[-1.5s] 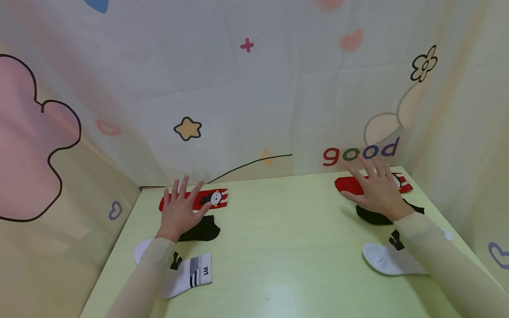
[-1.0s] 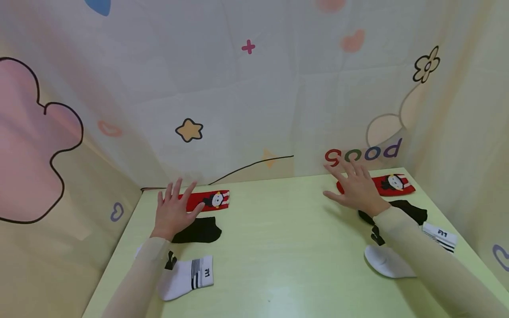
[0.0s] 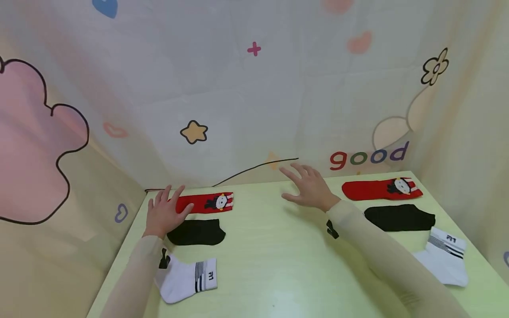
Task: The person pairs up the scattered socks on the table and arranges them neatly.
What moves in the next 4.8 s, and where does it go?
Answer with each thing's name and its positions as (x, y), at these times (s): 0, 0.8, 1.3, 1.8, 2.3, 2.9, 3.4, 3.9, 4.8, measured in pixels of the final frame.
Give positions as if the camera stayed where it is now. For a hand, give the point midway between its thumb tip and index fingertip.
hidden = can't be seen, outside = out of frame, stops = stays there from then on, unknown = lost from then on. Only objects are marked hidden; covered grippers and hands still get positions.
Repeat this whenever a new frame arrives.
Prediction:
left hand: (195, 194) (187, 193) (182, 195) (184, 196) (183, 197) (185, 199) stops
right hand: (283, 180) (248, 181) (235, 182) (225, 186) (223, 191) (224, 195) (225, 199) stops

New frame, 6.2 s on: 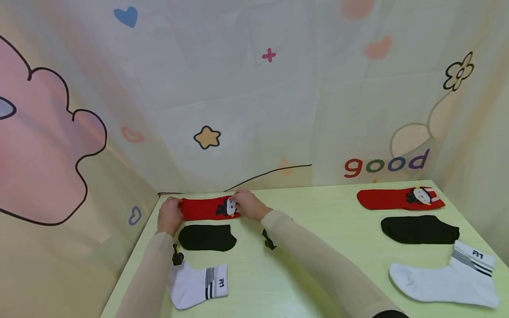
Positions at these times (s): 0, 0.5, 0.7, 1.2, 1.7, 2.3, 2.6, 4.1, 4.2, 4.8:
red sock with cartoon character: (208, 208) (208, 207) (208, 206) (209, 205) (211, 205) (213, 205) (216, 205) (240, 211) (242, 212) (259, 216)
left hand: (187, 201) (187, 201) (188, 200) (188, 199) (189, 199) (192, 200) (195, 200) (214, 204) (216, 205) (229, 210)
right hand: (237, 201) (236, 200) (237, 199) (238, 199) (240, 199) (243, 199) (246, 199) (273, 208) (276, 209) (294, 213)

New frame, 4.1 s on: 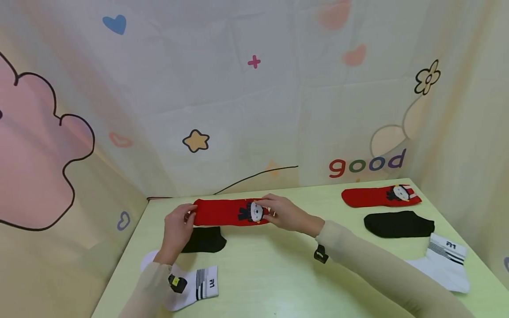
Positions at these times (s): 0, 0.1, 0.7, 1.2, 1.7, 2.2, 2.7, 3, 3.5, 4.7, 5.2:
red sock with cartoon character: (229, 212) (232, 213) (248, 216) (266, 224) (281, 232) (292, 242) (297, 251) (300, 257) (301, 263) (304, 272) (303, 273)
left hand: (203, 206) (205, 206) (219, 211) (233, 218) (246, 226) (255, 235) (259, 243) (261, 248) (262, 251) (265, 263) (266, 264)
right hand: (261, 208) (264, 209) (282, 212) (299, 219) (315, 227) (325, 235) (332, 245) (334, 250) (335, 257) (334, 266) (336, 268)

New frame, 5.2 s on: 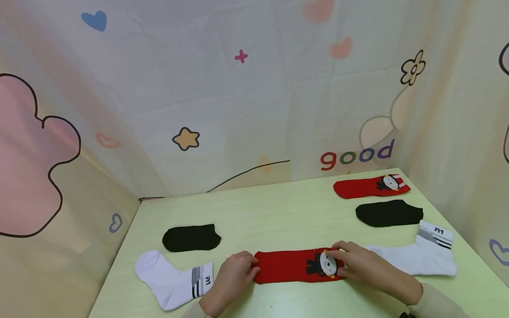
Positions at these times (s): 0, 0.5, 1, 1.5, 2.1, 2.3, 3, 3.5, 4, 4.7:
left hand: (261, 259) (260, 259) (261, 259) (261, 260) (263, 257) (265, 254) (269, 235) (276, 220) (284, 206) (293, 200)

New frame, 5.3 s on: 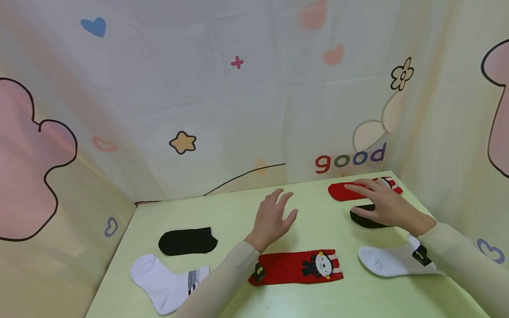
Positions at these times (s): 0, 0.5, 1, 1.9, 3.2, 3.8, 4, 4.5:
left hand: (295, 199) (298, 196) (302, 193) (316, 189) (326, 188) (328, 190) (327, 191) (332, 191)
right hand: (346, 197) (349, 193) (350, 189) (357, 182) (364, 175) (367, 179) (368, 181) (368, 184)

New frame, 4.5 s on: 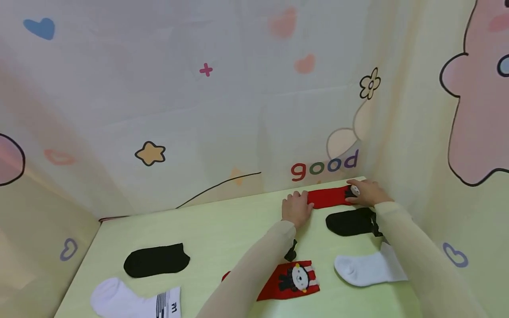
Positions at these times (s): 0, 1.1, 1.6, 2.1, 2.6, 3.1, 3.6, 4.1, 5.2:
left hand: (309, 198) (314, 200) (313, 200) (312, 201) (314, 193) (314, 194) (311, 191) (307, 188) (305, 188)
right hand: (343, 190) (344, 190) (344, 190) (344, 191) (345, 194) (349, 185) (351, 183) stops

